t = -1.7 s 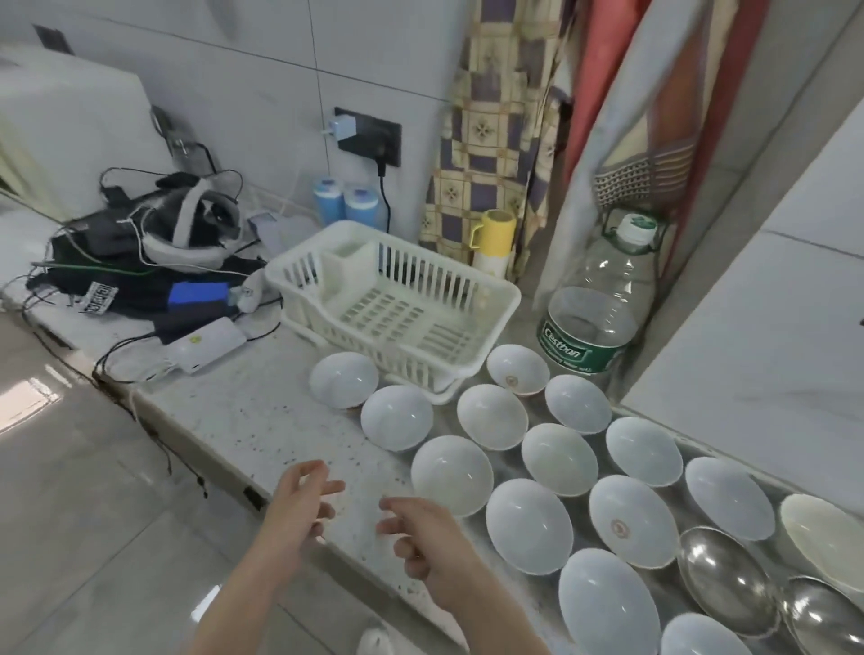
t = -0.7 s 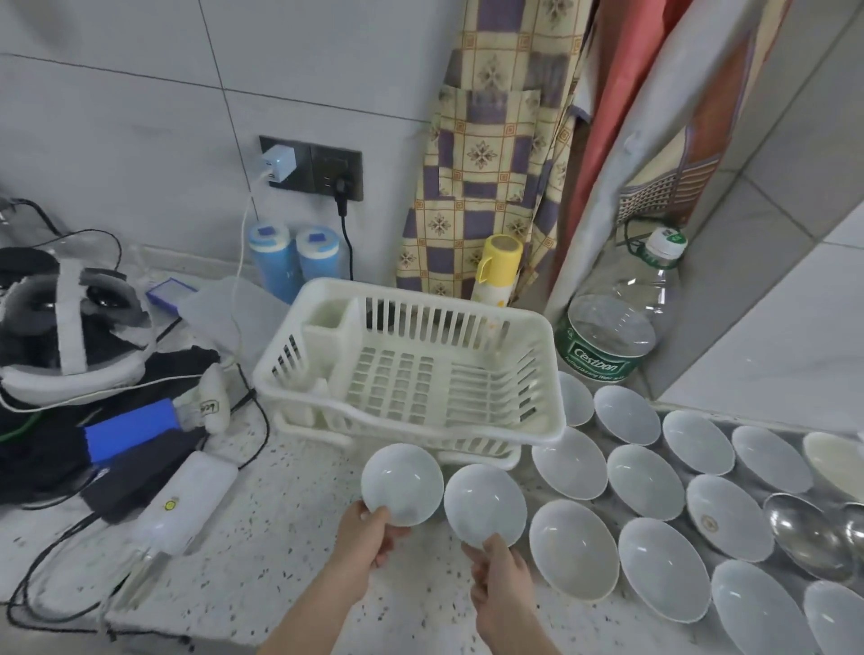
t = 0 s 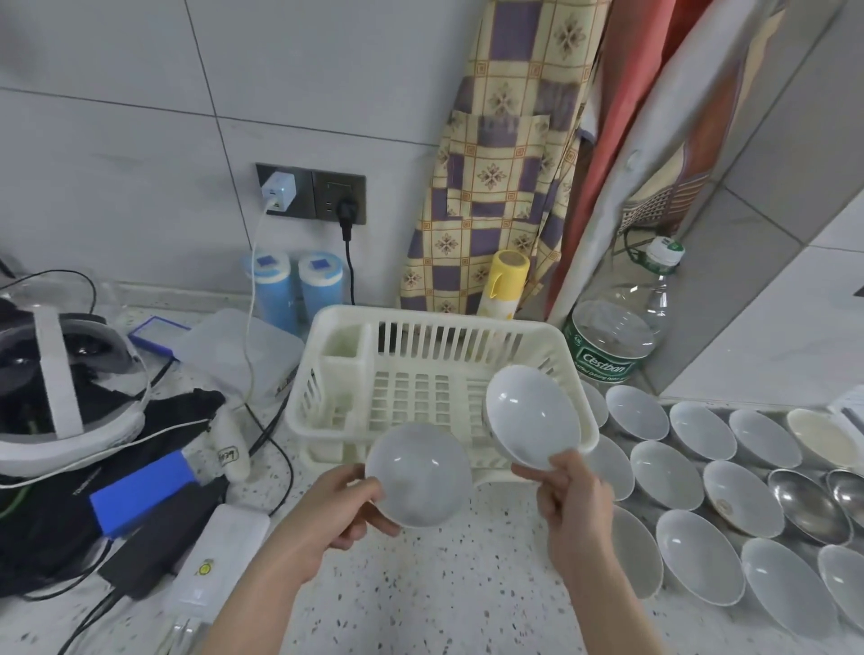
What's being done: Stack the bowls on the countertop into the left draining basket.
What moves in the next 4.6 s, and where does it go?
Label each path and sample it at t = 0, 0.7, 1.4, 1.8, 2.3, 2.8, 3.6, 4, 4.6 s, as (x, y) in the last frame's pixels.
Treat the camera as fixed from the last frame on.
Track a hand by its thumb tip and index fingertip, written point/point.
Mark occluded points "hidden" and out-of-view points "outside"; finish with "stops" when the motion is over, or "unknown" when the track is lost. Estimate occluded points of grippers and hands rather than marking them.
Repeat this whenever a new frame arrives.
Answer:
white ceramic bowl: (419, 474) (387, 354) (404, 351) (415, 364) (408, 365) stops
white bowl with red pattern: (532, 417) (437, 375) (415, 399) hidden hidden hidden hidden hidden (400, 393)
left hand: (376, 494)/(389, 477) (361, 379)/(366, 362) (382, 366)/(386, 355) (390, 371)/(397, 372) (397, 377)/(384, 356) (402, 385)/(392, 377) (399, 389)/(393, 379) (387, 373)/(379, 385) (419, 439)/(427, 447)
right hand: (548, 463)/(551, 474) (450, 388)/(448, 394) (427, 379)/(420, 386) (442, 367)/(435, 361) (438, 372)/(433, 359) (434, 375)/(427, 361) (428, 374)/(419, 385) (437, 372)/(450, 372) (535, 474)/(527, 467)

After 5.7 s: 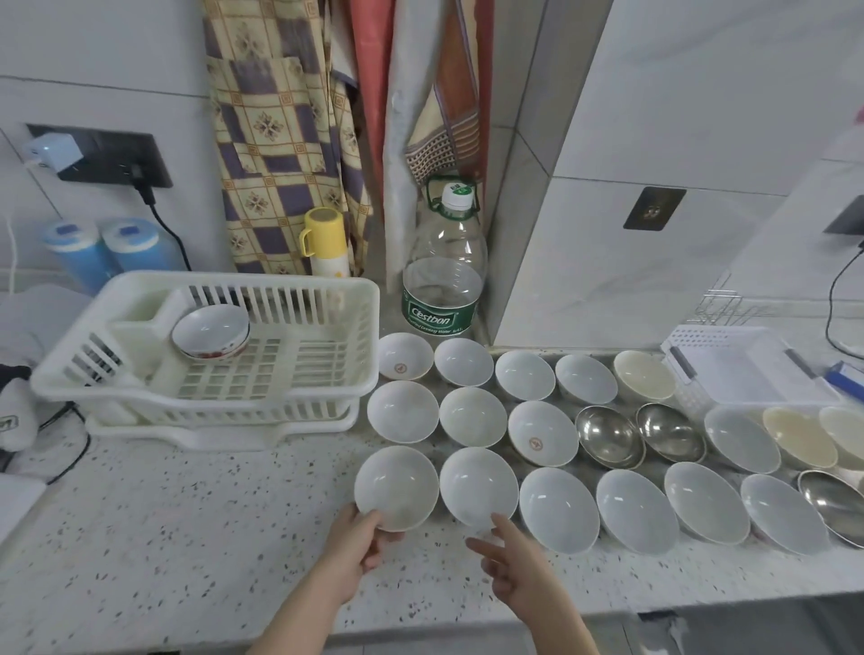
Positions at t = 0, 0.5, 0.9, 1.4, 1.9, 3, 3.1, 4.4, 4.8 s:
off-white ceramic bowl: (397, 488) (374, 482) (349, 429) (240, 366) (118, 329) (126, 276) (129, 280) (179, 300) (189, 309)
white ceramic bowl: (479, 488) (480, 486) (470, 481) (408, 395) (295, 331) (220, 316) (218, 319) hidden hidden
left hand: (379, 526)/(383, 507) (348, 519)/(355, 502) (322, 464)/(337, 449) (225, 403)/(243, 396) (119, 368)/(136, 363) (127, 307)/(137, 303) (129, 309)/(139, 307) (171, 314)/(164, 297) (172, 316)/(171, 308)
right hand: (486, 520)/(485, 534) (483, 522)/(482, 513) (479, 519)/(474, 517) (413, 437)/(410, 430) (304, 355)/(309, 352) (237, 325)/(241, 316) (235, 328)/(233, 320) (228, 318)/(227, 309) (238, 323)/(235, 319)

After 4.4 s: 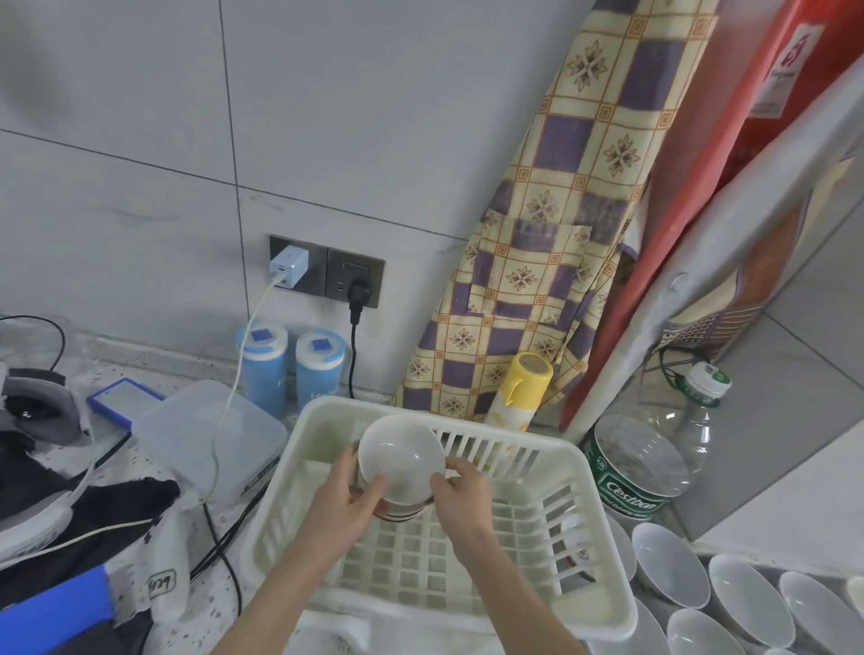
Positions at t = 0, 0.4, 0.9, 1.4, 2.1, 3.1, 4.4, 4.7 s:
off-white ceramic bowl: (401, 459) (404, 468) (402, 471) (402, 473) (401, 470) (429, 482) stops
white ceramic bowl: (647, 632) (647, 632) (647, 632) (647, 632) (647, 632) (647, 632) outside outside
white ceramic bowl: (702, 635) (702, 635) (702, 635) (702, 635) (702, 635) (702, 635) outside outside
left hand: (384, 472)/(374, 446) (384, 474)/(373, 457) (381, 475)/(369, 473) (379, 474)/(366, 462) (368, 476)/(361, 462) outside outside outside
right hand: (439, 482)/(430, 465) (441, 485)/(432, 476) (437, 493)/(434, 471) (427, 491)/(425, 516) (428, 501)/(427, 507) outside outside outside

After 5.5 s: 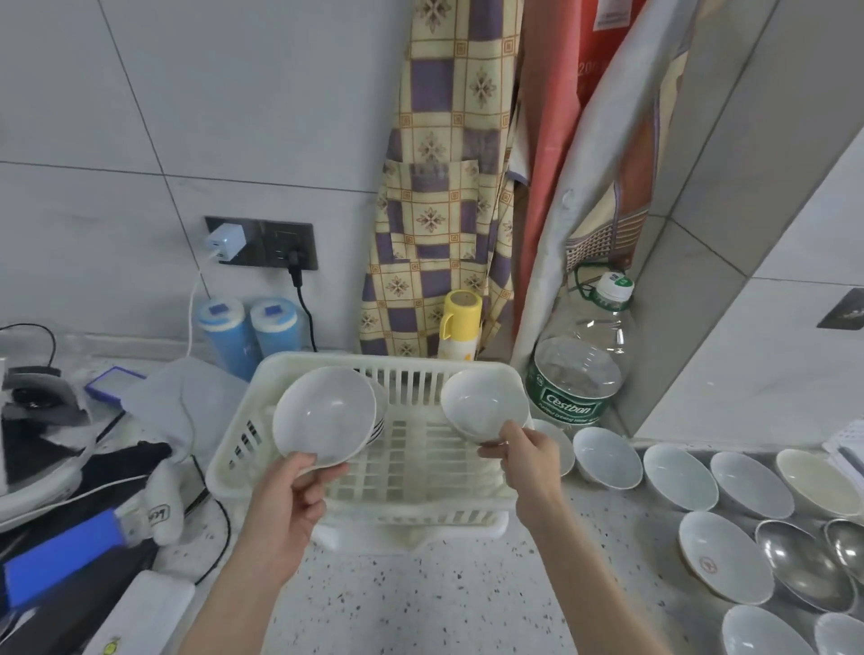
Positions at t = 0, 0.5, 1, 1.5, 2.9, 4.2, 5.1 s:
white ceramic bowl: (324, 417) (325, 379) (343, 378) (343, 377) (435, 396) (424, 412) (424, 414)
white ceramic bowl: (485, 402) (439, 414) (427, 425) (423, 422) (425, 446) stops
left hand: (316, 456)/(324, 440) (316, 411)/(325, 403) (333, 408)/(339, 399) (333, 408)/(340, 397) (399, 415)/(403, 442) (406, 435)/(409, 435) (359, 419)/(361, 434)
right hand: (504, 433)/(491, 440) (462, 427)/(457, 433) (451, 440)/(444, 441) (440, 438)/(441, 433) (462, 417)/(447, 423) (452, 430)/(450, 430) (479, 423)/(477, 412)

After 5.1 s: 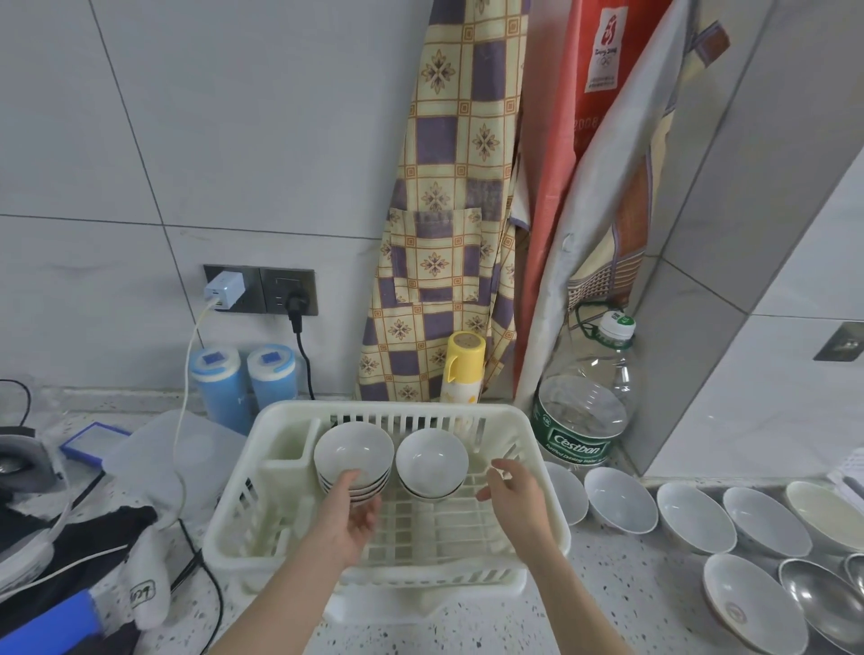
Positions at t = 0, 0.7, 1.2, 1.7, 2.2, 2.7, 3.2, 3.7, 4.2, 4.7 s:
small white bowl with red emblem: (567, 493) (567, 493) (567, 493) (567, 493) (552, 493) (563, 501) (654, 554) (568, 500) (404, 475) (343, 437)
bluish-white ceramic bowl: (621, 500) (621, 500) (621, 500) (621, 500) (629, 497) (653, 508) (757, 495) (764, 457) (541, 474) (434, 461)
left hand: (366, 472)/(368, 488) (348, 461)/(358, 483) (443, 469)/(457, 480) (620, 549)/(625, 561) (560, 524)/(557, 530) (565, 538)/(556, 525) (620, 577)/(620, 565) (532, 529)/(535, 524) (370, 507)/(385, 503) (320, 472)/(335, 467)
right hand: (493, 470)/(489, 458) (494, 479)/(488, 465) (543, 486)/(527, 474) (671, 538)/(661, 541) (633, 525)/(622, 538) (644, 546)/(642, 544) (730, 535)/(728, 534) (720, 496)/(725, 500) (559, 492)/(548, 503) (478, 480)/(488, 454)

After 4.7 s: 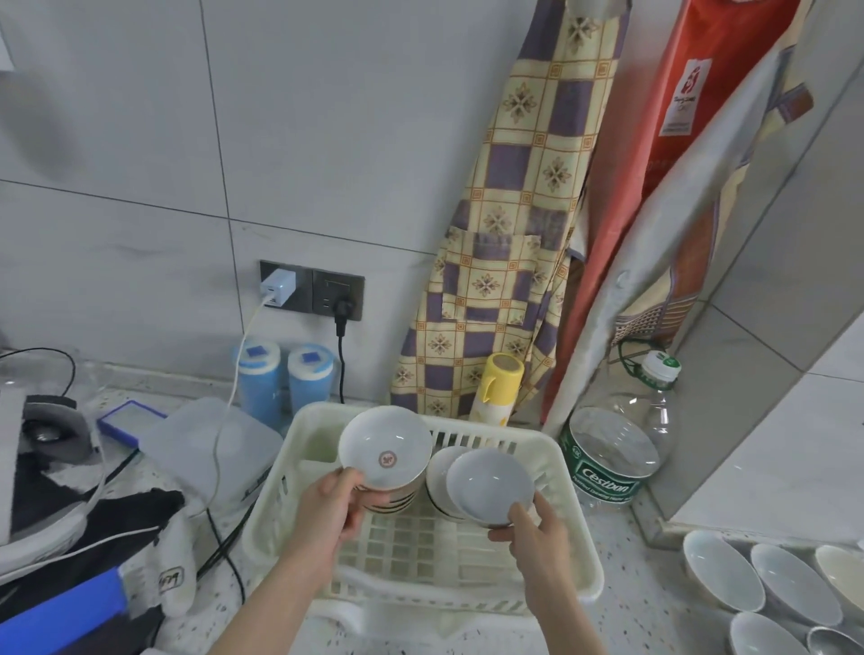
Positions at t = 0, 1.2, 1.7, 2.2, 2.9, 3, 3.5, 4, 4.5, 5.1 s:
small white bowl with red emblem: (385, 447) (455, 447) (474, 466) (468, 472) stops
bluish-white ceramic bowl: (490, 486) (461, 443) (461, 443) hidden hidden hidden hidden hidden hidden hidden
white bowl with red emblem: (767, 636) (767, 636) (767, 636) (767, 636) (767, 636) (767, 636) (767, 636) (767, 636) (767, 636) outside
left hand: (360, 480)/(374, 476) (432, 464)/(443, 460) (456, 482)/(455, 494) (448, 490)/(450, 502) (447, 511)/(447, 517) (445, 519)/(445, 520) (586, 600)/(594, 607) outside outside outside
right hand: (514, 506)/(523, 481) (511, 469)/(504, 468) (504, 489)/(495, 478) (500, 483)/(494, 472) (505, 475)/(506, 469) (517, 475)/(514, 465) (696, 585)/(682, 561) outside outside outside

